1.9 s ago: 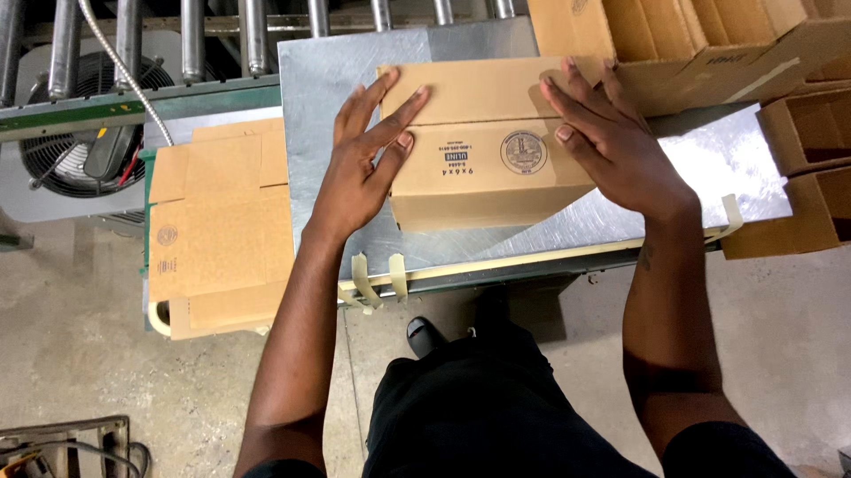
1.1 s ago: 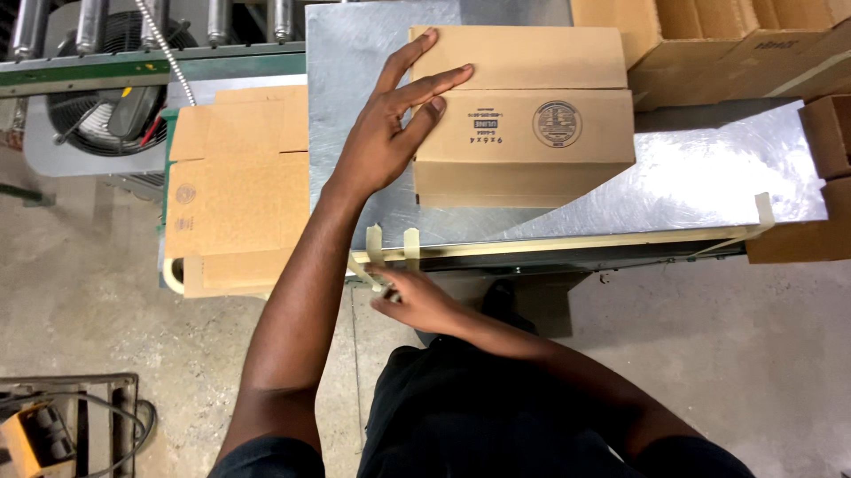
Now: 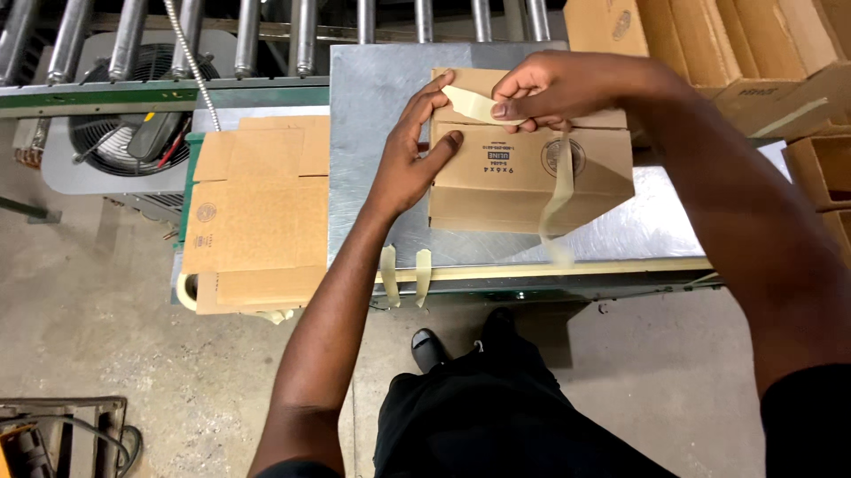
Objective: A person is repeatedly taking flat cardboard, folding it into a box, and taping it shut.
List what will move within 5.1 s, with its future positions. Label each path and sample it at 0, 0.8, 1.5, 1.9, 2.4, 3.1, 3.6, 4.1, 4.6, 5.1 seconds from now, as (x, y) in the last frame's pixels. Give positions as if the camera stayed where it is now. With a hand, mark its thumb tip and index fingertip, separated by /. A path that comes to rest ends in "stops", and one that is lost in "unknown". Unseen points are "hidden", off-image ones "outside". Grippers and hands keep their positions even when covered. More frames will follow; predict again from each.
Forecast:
light brown 9x6x4 cardboard box: (529, 153) (526, 157) (529, 158) (530, 157) (530, 156) (546, 141) (551, 131) (542, 134) (534, 134) (550, 112)
strip of masking tape: (558, 153) (545, 147) (544, 146) (542, 142) (537, 145) (553, 145) (552, 112) (540, 126) (527, 131) (535, 124)
left hand: (456, 134)/(458, 99) (442, 137)/(459, 93) (420, 107)/(414, 135) (415, 115)/(406, 146) (419, 124)/(414, 150) (463, 148)/(470, 111) (464, 149)/(478, 108) (477, 152)/(487, 114) (475, 156)/(494, 122) (478, 163)/(499, 124)
right hand: (490, 115)/(519, 135) (478, 123)/(499, 141) (466, 128)/(509, 134) (463, 132)/(503, 137) (462, 135)/(503, 131) (483, 132)/(523, 139) (569, 112)/(602, 131) (600, 128)/(626, 141) (619, 123)/(609, 131) (636, 144)/(615, 149)

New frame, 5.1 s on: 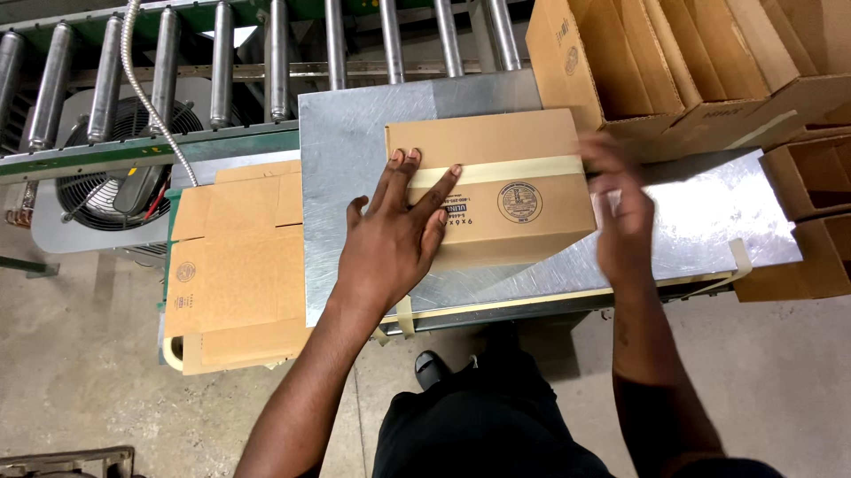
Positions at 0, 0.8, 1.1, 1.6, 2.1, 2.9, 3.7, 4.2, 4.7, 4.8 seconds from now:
light brown 9x6x4 cardboard box: (489, 186) (486, 192) (493, 196) (467, 185) (473, 126) (505, 52) (504, 78) stops
small orange-brown cardboard box: (237, 252) (237, 252) (237, 252) (237, 252) (237, 252) (237, 252) (245, 259) (148, 238) (448, 220) (484, 208)
left hand: (441, 215)/(459, 173) (412, 215)/(381, 155) (424, 229)/(389, 178) (351, 243)/(365, 215) (410, 183)/(380, 155) (460, 115)/(412, 90) (203, 310)/(168, 322) (51, 327)/(50, 318) (358, 263)/(367, 255) (385, 245)/(397, 238)
right hand: (598, 183)/(580, 187) (561, 203)/(593, 153) (601, 194)/(560, 185) (556, 258)/(563, 220) (527, 190)/(551, 173) (487, 156)/(526, 131) (457, 283)/(450, 261) (453, 304)/(444, 285) (565, 231)/(589, 176) (595, 224)/(614, 176)

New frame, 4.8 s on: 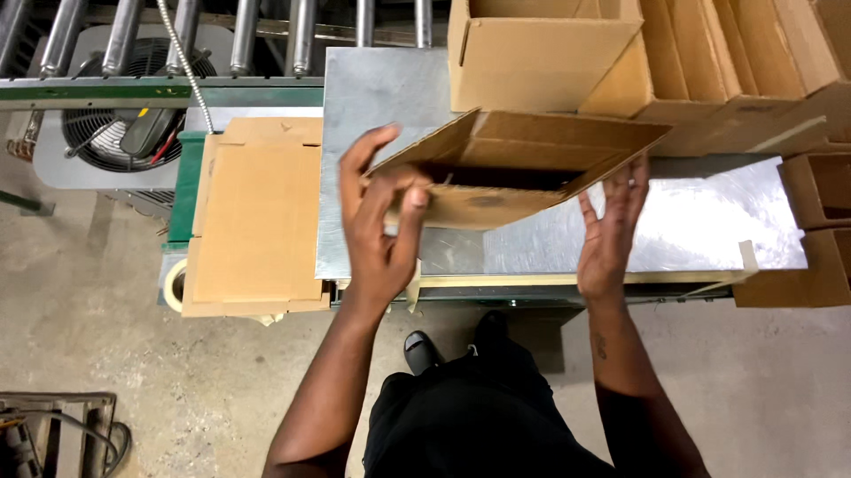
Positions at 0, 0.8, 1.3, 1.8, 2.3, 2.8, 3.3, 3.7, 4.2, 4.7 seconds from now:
small orange-brown cardboard box: (512, 170) (574, 152) (568, 156) (550, 170) (540, 172) (537, 174) (542, 173) (547, 168) (543, 173) (550, 172)
strip of masking tape: (747, 268) (747, 268) (747, 268) (747, 268) (747, 268) (747, 268) (747, 268) (747, 268) (732, 285) (788, 193)
left hand: (415, 188)/(426, 185) (526, 205)/(518, 174) (505, 200)/(512, 186) (498, 165)/(492, 111) (489, 162)/(517, 125) (495, 181)/(512, 133) (506, 181)/(517, 130) (511, 175)/(523, 134) (508, 178)/(519, 139) (509, 184)/(522, 139)
right hand: (619, 200)/(642, 157) (669, 169)/(681, 136) (688, 180)/(581, 160) (600, 165)/(680, 68) (598, 168)/(589, 115) (551, 212)/(574, 129) (543, 206)/(573, 139) (650, 245)/(657, 207) (755, 284)/(734, 276) (804, 181)/(798, 162)

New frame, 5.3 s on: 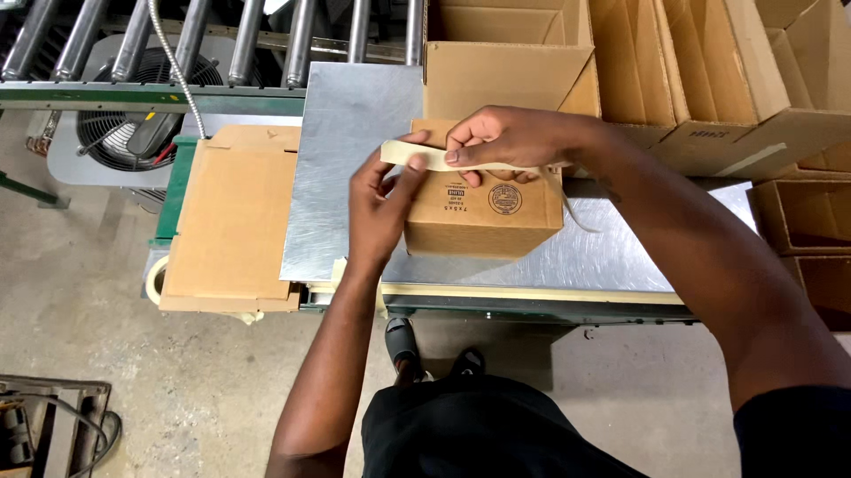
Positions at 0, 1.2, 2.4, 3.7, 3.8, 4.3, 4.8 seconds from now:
small orange-brown cardboard box: (484, 193) (479, 169) (485, 167) (474, 153) (470, 155) (310, 106) (331, 46)
strip of masking tape: (485, 165) (503, 170) (494, 172) (484, 169) (482, 174) hidden hidden
left hand: (424, 159)/(426, 143) (450, 194)/(439, 148) (450, 200)/(452, 155) (429, 202)/(396, 147) (409, 208)/(402, 162) (308, 229)/(267, 196) (337, 130)/(295, 94)
right hand: (450, 165)/(461, 178) (439, 175)/(465, 181) (552, 170)/(577, 188) (564, 212)/(558, 179) (579, 214)/(556, 184) (413, 206)/(425, 165) (398, 148)/(421, 122)

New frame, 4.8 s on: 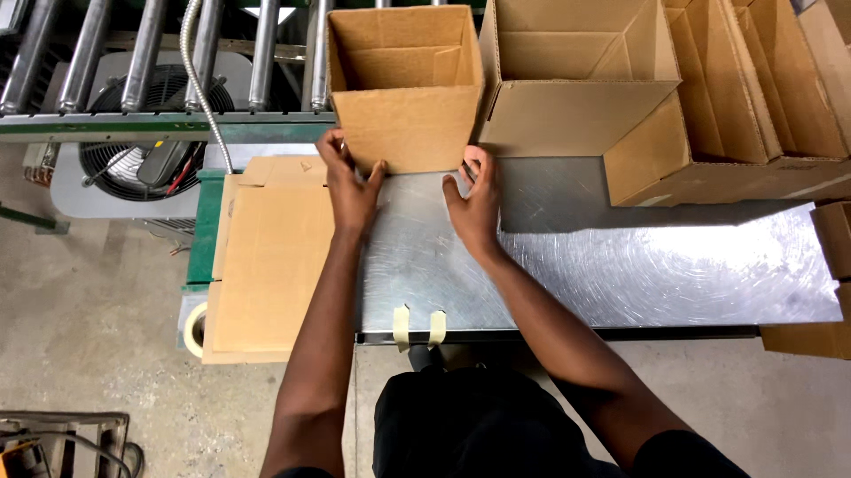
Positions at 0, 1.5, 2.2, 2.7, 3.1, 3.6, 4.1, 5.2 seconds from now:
small orange-brown cardboard box: (404, 90) (441, 109) stops
long narrow cardboard box: (269, 259) (245, 237) (537, 232) (577, 245) (542, 238) stops
long strip of masking tape: hidden (585, 337) (585, 337) (585, 337) (585, 337) (585, 337) (549, 325) (613, 300)
left hand: (383, 163)/(341, 130) (167, 328)/(170, 318) (532, 304)/(535, 305) (521, 311)/(495, 289) (488, 264)/(457, 212) (486, 251)/(486, 234) (483, 245)/(481, 230) (480, 251)/(479, 237)
right hand: (447, 179)/(472, 151) (487, 249)/(484, 234) (620, 284)/(697, 244) (704, 313)/(715, 269) (668, 254)/(710, 213) (649, 235)/(656, 218) (450, 366)/(446, 328) (648, 239)/(628, 252)

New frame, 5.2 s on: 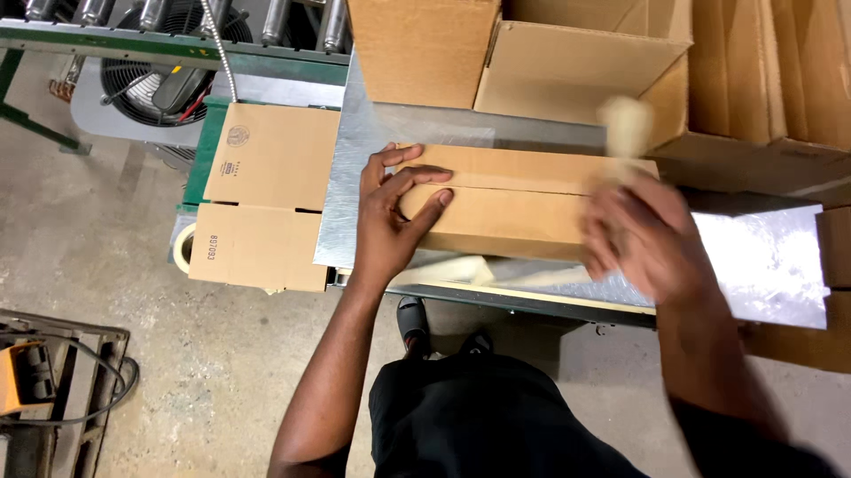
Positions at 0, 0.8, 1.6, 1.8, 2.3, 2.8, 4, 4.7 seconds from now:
long strip of masking tape: (572, 259) (639, 354) (549, 205) (546, 202) (535, 196) (534, 195) (513, 186) (538, 191)
left hand: (446, 191)/(447, 176) (449, 189)/(449, 174) (449, 196)/(439, 176) (446, 191)/(428, 179) (406, 171)/(391, 190) (394, 167)/(384, 191) (464, 207)/(469, 168) (465, 210)/(477, 170)
right hand: (612, 196)/(591, 210) (642, 358)/(630, 352) (481, 188)/(484, 204) (478, 188)/(485, 203) (462, 189)/(486, 203) (456, 189)/(486, 203) (539, 186)/(561, 201) (607, 190)/(627, 217)

